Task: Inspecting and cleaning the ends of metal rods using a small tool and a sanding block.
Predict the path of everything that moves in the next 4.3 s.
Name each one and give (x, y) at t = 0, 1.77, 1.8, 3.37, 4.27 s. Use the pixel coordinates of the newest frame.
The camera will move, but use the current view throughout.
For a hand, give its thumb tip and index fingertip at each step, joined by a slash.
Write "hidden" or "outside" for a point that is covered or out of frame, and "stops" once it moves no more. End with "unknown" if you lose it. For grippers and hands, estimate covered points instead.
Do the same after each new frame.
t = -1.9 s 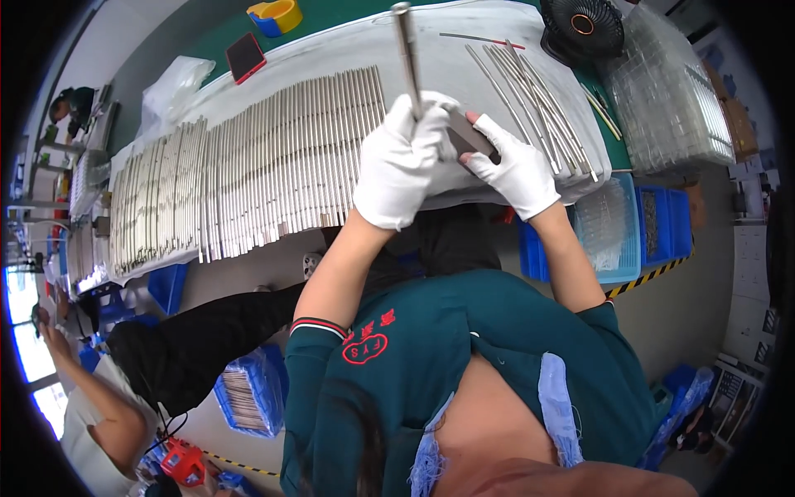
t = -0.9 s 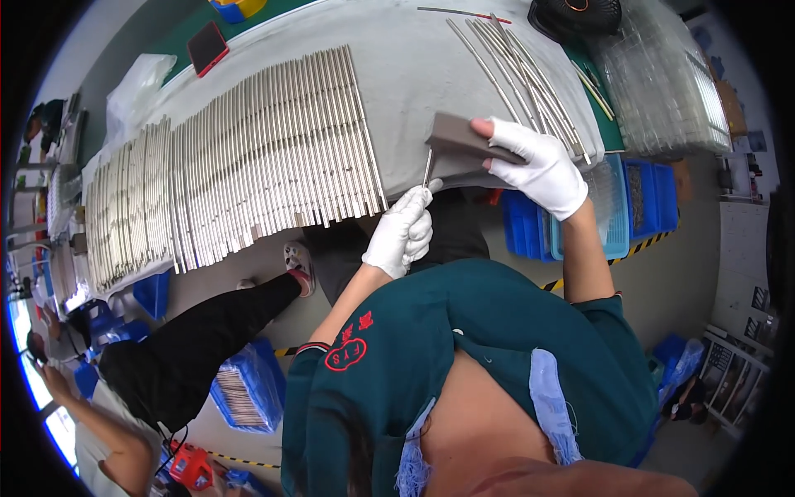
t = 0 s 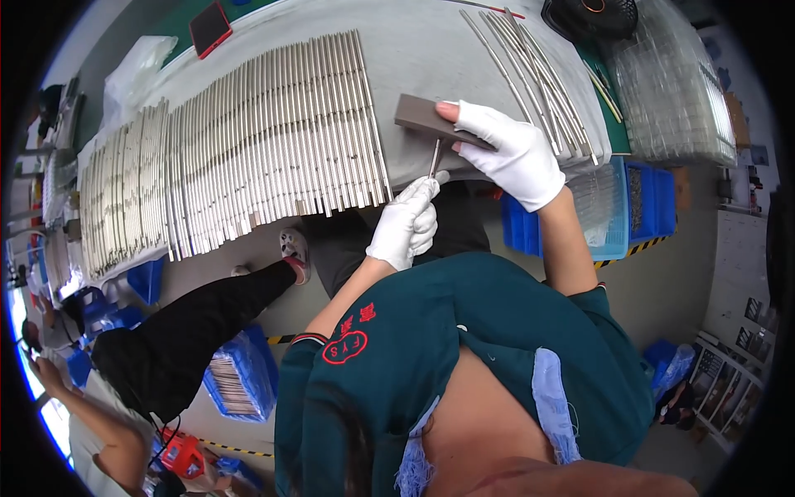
brown sanding block: (437, 122) (487, 136) (481, 136) (425, 88) (425, 88)
small bunch of steel rods: (539, 81) (539, 81) (539, 81) (530, 70) (528, 68)
left hand: (428, 182)/(446, 179) (424, 179)/(443, 179) (425, 179)/(444, 179) (378, 132)/(366, 99) (401, 192)/(380, 139)
right hand: (464, 144)/(445, 106) (494, 151)/(478, 123) (498, 151)/(482, 124) (537, 127)/(544, 113) (524, 100)/(524, 72)

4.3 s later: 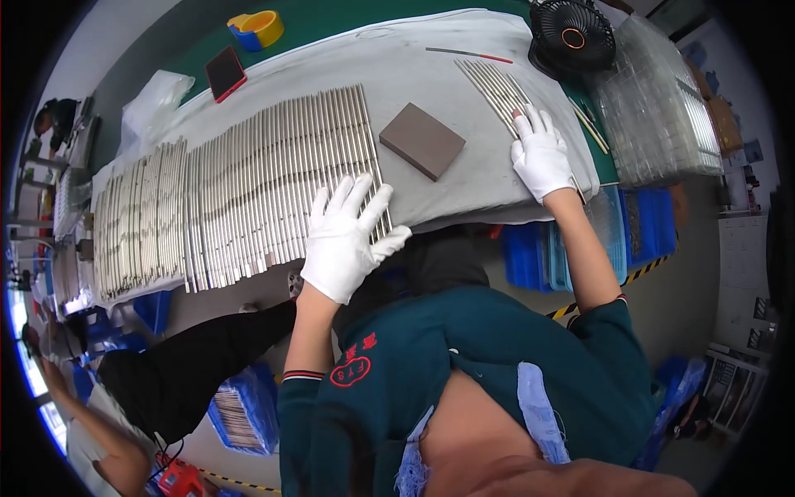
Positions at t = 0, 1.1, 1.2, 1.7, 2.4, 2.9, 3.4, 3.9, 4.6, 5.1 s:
brown sanding block: (422, 140) (479, 124) (502, 127) (464, 152) (463, 164) (421, 160) (453, 167) (431, 155) (478, 176) (443, 163)
steel rod: (376, 162) (381, 99) (455, 156) (433, 213) (421, 218) (429, 221) (429, 217) stops
left hand: (403, 236)/(383, 187) (398, 127)/(404, 114) (451, 179)/(456, 181) (425, 216)/(440, 228) (411, 217)/(441, 223) (419, 219)/(446, 228) (424, 220)/(444, 229) (429, 221)/(449, 225) stops
right hand: (515, 142)/(515, 115) (481, 148)/(490, 104) (501, 150)/(511, 107) (467, 183)/(467, 141) (467, 201)/(452, 169) (433, 195)/(414, 171) (457, 202)/(441, 174) (443, 190)/(430, 164) (480, 215)/(466, 184) (450, 201)/(437, 174)

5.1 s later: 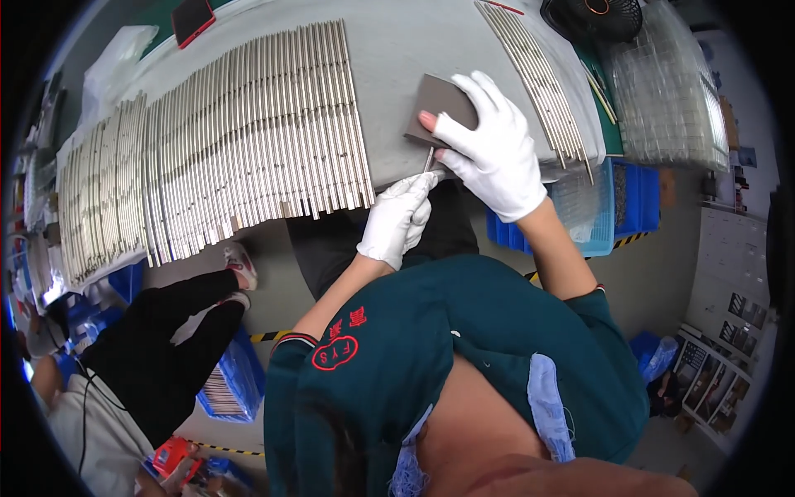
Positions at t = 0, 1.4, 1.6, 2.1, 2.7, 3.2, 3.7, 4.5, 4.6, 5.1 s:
brown sanding block: (441, 111) (426, 105) (493, 120) (440, 79) (443, 78) (443, 78) (446, 76) (477, 93) (477, 92) (480, 110)
steel rod: (426, 170) (421, 167) (419, 166) (432, 200) (569, 93) hidden hidden hidden hidden hidden
steel rod: hidden hidden hidden hidden hidden (350, 94) (355, 103) (452, 168) (430, 171) (408, 175)
left hand: (424, 177)/(440, 181) (422, 173)/(439, 179) (419, 171)/(437, 180) (436, 208)/(452, 216) (395, 196)/(366, 136) (383, 185)/(378, 143) (383, 189)/(384, 154) (456, 170)/(466, 185) (433, 173)/(446, 193) (404, 178)/(423, 197)
right hand: (446, 154)/(435, 122) (437, 147)/(419, 121) (494, 155)/(483, 120) (453, 147)/(450, 67) (609, 137)/(591, 121) (473, 135)/(482, 86) (461, 114)/(462, 70) (469, 121)/(480, 80) (468, 122)/(478, 80) (471, 139)/(476, 97)

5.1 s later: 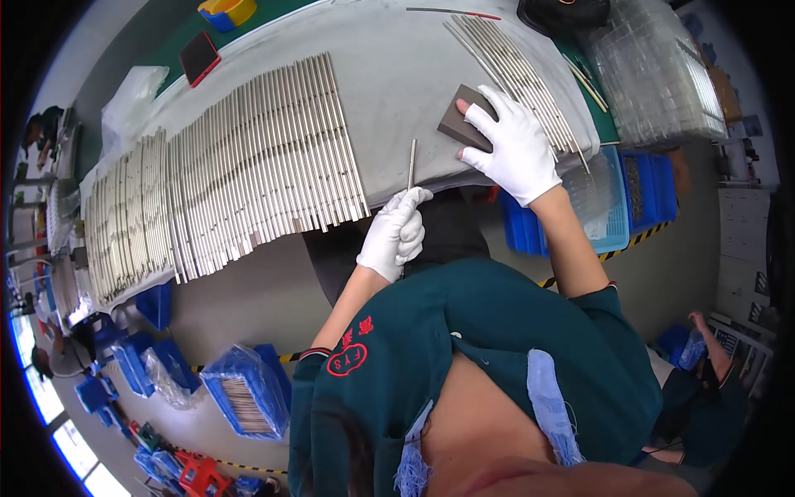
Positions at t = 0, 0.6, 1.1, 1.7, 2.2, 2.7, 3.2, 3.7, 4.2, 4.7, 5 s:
brown sanding block: (468, 118) (397, 131) (419, 123) (442, 138) (453, 132) (412, 120) (445, 77) (404, 63) stops
steel rod: (410, 186) (413, 186) (413, 185) (415, 187) (413, 185) (417, 184) (423, 191) (439, 198) (489, 93) (482, 90) (482, 90)
left hand: (407, 190)/(427, 206) (409, 190)/(424, 190) (411, 191)/(427, 190) (412, 192)/(427, 194) (411, 189)/(429, 192) (415, 191)/(433, 191) (420, 199)/(436, 198) (439, 205)/(466, 185) (485, 118)/(506, 111) (465, 127)/(474, 102) (463, 138)/(473, 112)
right hand: (466, 146)/(464, 106) (408, 153)/(389, 140) (430, 161)/(414, 135) (446, 175)/(423, 146) (457, 167)/(435, 143) (431, 154)/(407, 134) (442, 107)/(433, 68) (480, 116)/(458, 95) (573, 156)/(566, 134) unknown

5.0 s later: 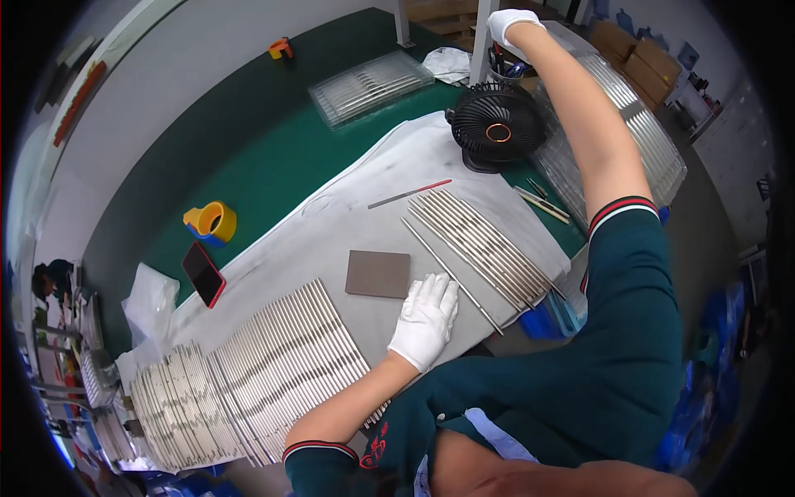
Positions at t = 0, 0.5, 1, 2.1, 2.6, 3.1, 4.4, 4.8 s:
brown sanding block: (378, 273) (378, 273) (378, 273) (389, 257) (323, 223) (308, 224) stops
steel rod: hidden hidden hidden hidden hidden hidden (330, 371) (438, 364)
small red-handled metal file: hidden hidden hidden (484, 315) (452, 345) (472, 307) (457, 251) (479, 279)
left hand: (451, 310)/(452, 283) (450, 309)/(451, 284) (453, 309)/(452, 285) (409, 287)/(392, 227) (344, 241)/(323, 201) (366, 358)/(330, 331) (330, 377)/(331, 361) (444, 367)/(453, 370)
right hand: (501, 31)/(500, 31) (502, 41)/(497, 38) (502, 48)/(497, 45) (531, 317)/(531, 310) (479, 361)/(464, 344) (480, 320)/(465, 312) (461, 267)/(459, 245) (486, 291)/(471, 266)

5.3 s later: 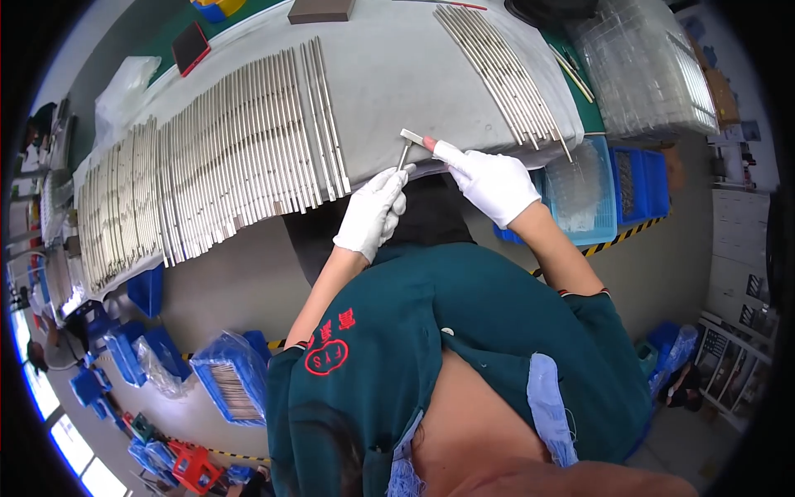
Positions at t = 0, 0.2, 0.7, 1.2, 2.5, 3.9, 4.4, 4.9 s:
small red-handled metal file: (424, 143) (424, 149) (412, 137) (428, 148) (427, 147) (433, 157) (429, 145) (419, 146)

